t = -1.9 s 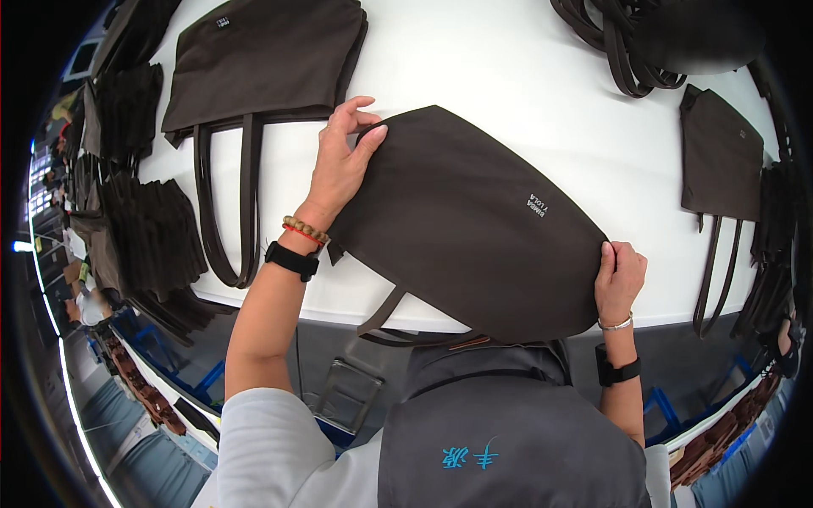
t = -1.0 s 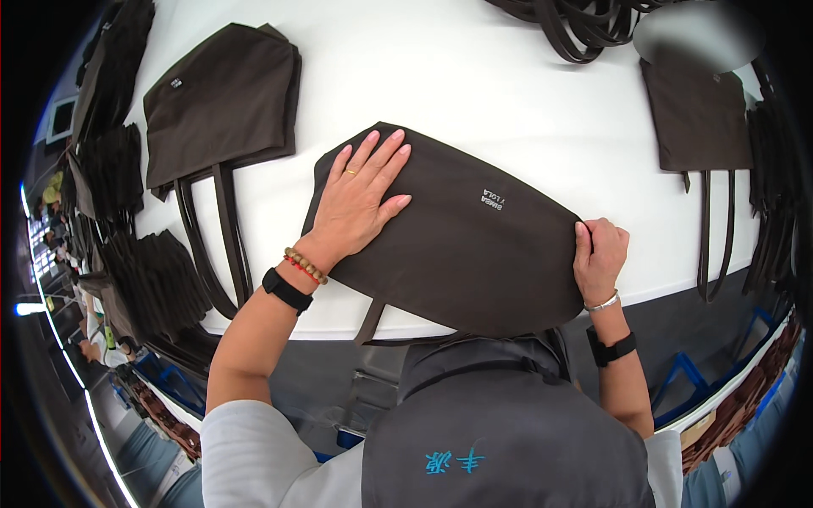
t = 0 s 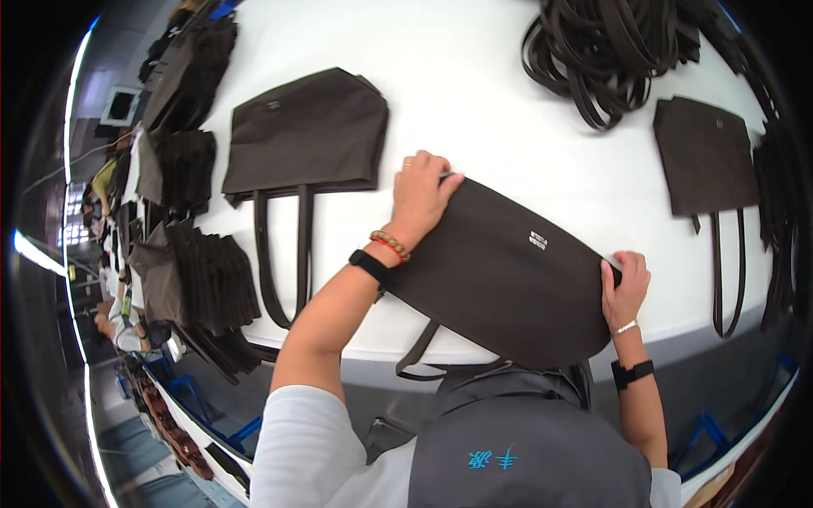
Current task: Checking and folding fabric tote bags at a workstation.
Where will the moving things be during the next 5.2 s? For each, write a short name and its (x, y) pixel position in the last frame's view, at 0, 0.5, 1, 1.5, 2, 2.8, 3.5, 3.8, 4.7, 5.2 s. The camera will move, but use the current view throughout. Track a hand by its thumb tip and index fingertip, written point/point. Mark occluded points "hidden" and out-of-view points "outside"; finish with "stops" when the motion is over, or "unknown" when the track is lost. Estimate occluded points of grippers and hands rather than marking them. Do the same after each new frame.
dark brown tote bag: (498, 273) (488, 283) (466, 306) (266, 269) (297, 144) (327, 174) (320, 181) (330, 177) (314, 182) (326, 174)
left hand: (459, 177)/(445, 172) (452, 178)/(428, 192) (386, 220)/(376, 228) (149, 199)/(157, 209) (218, 115)/(217, 122) (241, 161)/(245, 175) (281, 151)/(272, 136) (254, 163)/(249, 153) (237, 217)/(229, 217) (296, 159)/(286, 136)
right hand: (607, 263)/(617, 256) (597, 258)/(607, 250) (575, 267)/(570, 265) (426, 171)/(440, 192) (332, 76)/(350, 80) (356, 93)/(376, 96) (345, 132)/(338, 110) (351, 128)/(355, 99) (355, 130)/(362, 97) (350, 136)/(353, 100)

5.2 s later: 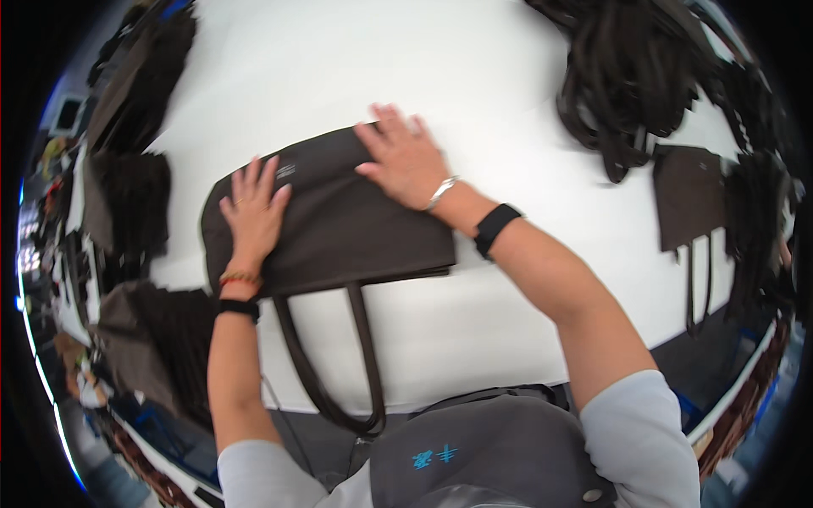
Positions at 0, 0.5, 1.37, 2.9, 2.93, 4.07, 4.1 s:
dark brown tote bag: (330, 216) (334, 210) (312, 203) stops
dark brown tote bag: (690, 196) (690, 196) (703, 232) hidden hidden hidden hidden
left hand: (282, 191)/(268, 161) (277, 180)/(265, 156) (574, 340)/(585, 319) unknown
right hand: (360, 169)/(362, 125) (393, 175)/(399, 143) (636, 318)/(643, 308) unknown

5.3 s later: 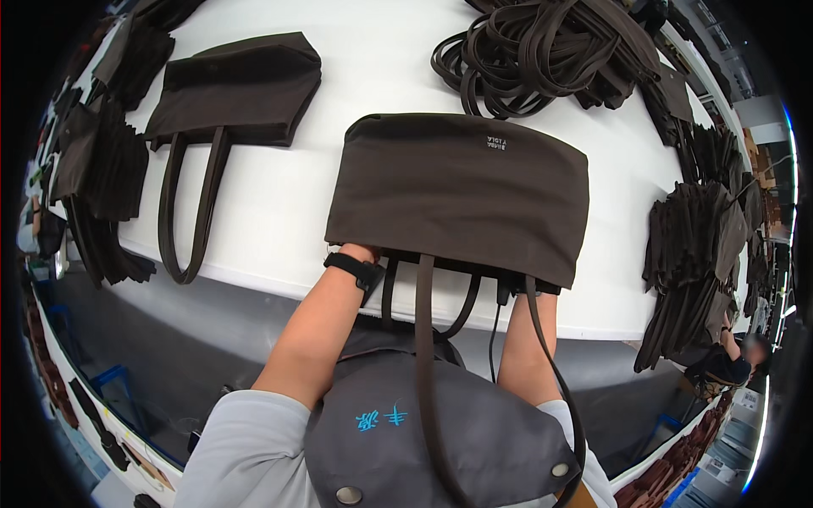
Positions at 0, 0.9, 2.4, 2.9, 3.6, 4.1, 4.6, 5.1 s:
dark brown tote bag: hidden (446, 214) (406, 243) (384, 239) (373, 244) (386, 245) (389, 245) (399, 244)

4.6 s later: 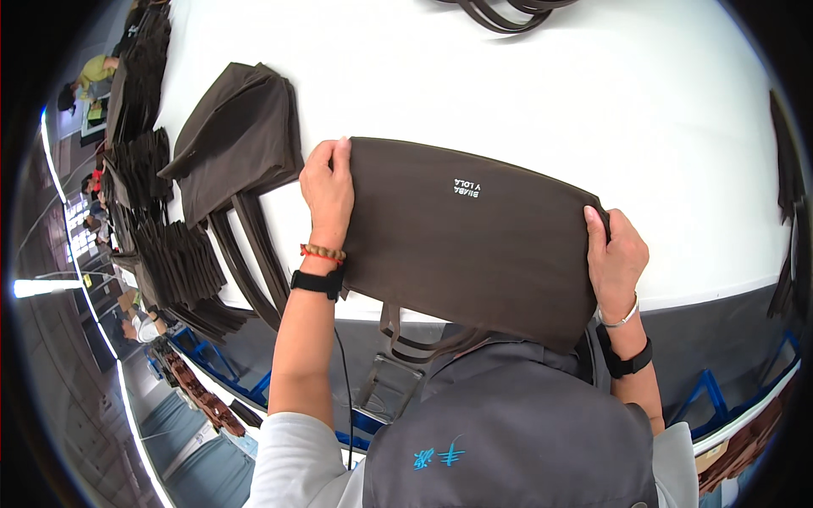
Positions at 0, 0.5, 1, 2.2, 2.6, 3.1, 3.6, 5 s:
dark brown tote bag: (467, 239) (480, 238) (487, 236) (457, 236) (458, 239) (472, 236) (484, 239) (639, 245)
left hand: (344, 140)/(337, 144) (511, 240)/(515, 189) (507, 238)/(507, 186) (357, 156)/(336, 140) (348, 144)/(335, 138) (453, 203)/(447, 153) (483, 182)/(475, 138) (483, 184)/(500, 126)
right hand: (587, 208)/(605, 235) (593, 220)/(606, 222) (608, 226)/(614, 227) (567, 228)/(572, 185) (569, 228)/(574, 186) (527, 252)/(523, 206) (576, 229)/(590, 185) (578, 365)/(596, 332)

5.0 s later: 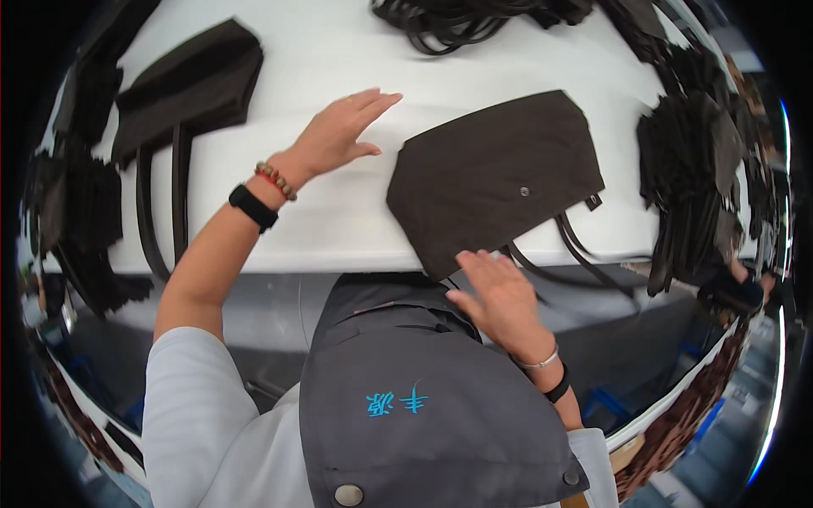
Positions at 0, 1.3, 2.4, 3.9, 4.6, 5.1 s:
dark brown tote bag: (495, 178) (476, 194) (479, 196) (484, 194) stops
left hand: (380, 146)/(402, 101) (417, 214)/(396, 208) (403, 222)/(384, 218) (405, 191)/(399, 180) (412, 181)/(403, 168) (410, 176)/(401, 161)
right hand: (460, 290)/(471, 253) (425, 162)/(431, 158) (407, 164)/(421, 150) (444, 148)/(445, 147) (438, 148)/(440, 149) (429, 154)/(435, 151)

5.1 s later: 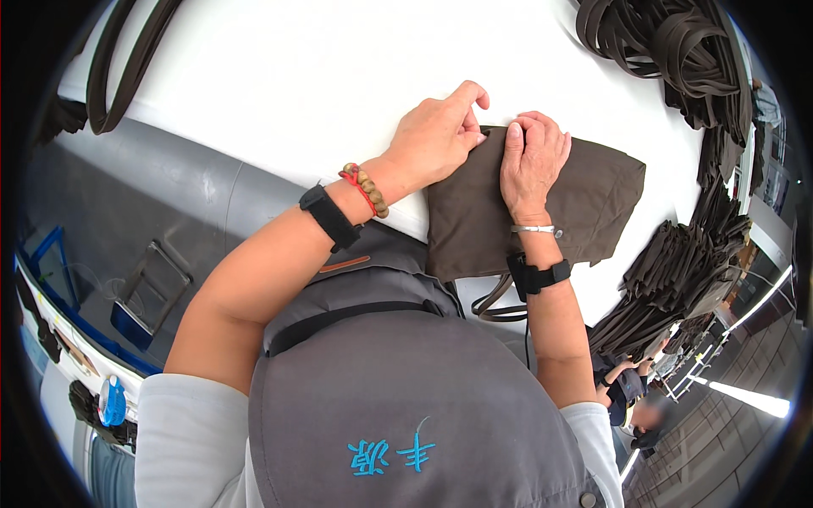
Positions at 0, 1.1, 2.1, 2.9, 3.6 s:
left hand: (480, 133)/(482, 111) (443, 177)/(425, 155) (474, 144)/(474, 119) (461, 132)/(456, 113) (434, 179)/(417, 157)
right hand: (511, 124)/(514, 124) (475, 125)/(501, 123) (508, 127)/(509, 127) (475, 131)/(498, 118) (473, 125)/(499, 116)

